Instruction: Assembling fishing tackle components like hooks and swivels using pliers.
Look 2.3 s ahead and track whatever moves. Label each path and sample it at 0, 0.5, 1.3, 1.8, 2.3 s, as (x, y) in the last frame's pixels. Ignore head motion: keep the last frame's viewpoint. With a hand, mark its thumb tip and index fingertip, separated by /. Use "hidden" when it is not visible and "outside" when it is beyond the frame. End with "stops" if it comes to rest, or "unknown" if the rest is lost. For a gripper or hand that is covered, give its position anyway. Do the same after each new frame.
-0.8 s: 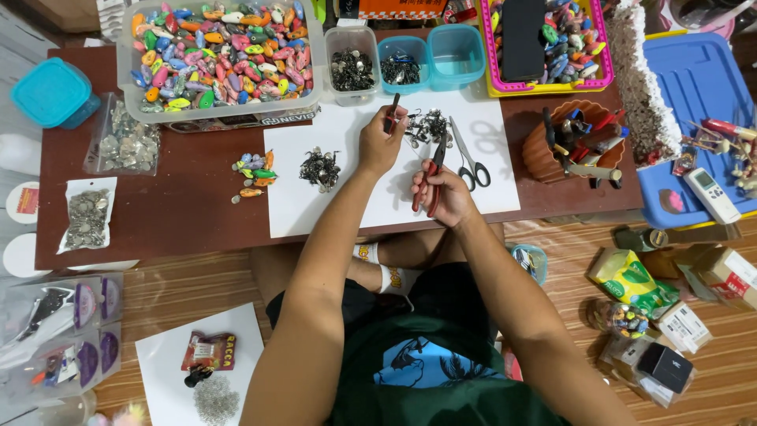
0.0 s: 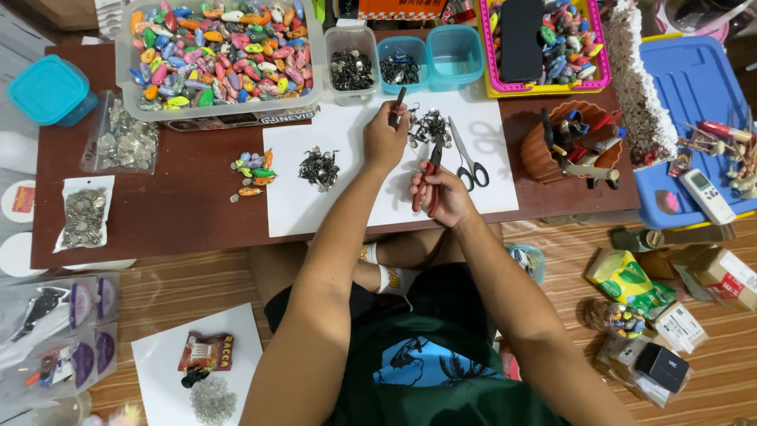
small dark pliers with reddish handles: (396, 109) (391, 113) (360, 172) (375, 177) (378, 178)
small metal swivel clasp: hidden hidden (389, 169) (398, 178) (401, 180)
left hand: (408, 114)/(403, 109) (407, 119)/(403, 114) (378, 171)/(377, 166) (390, 177)/(389, 172) (393, 179)/(391, 173)
right hand: (429, 177)/(422, 163) (428, 176)/(421, 160) (414, 168)/(406, 160) (411, 171)/(407, 180) (412, 177)/(412, 182)

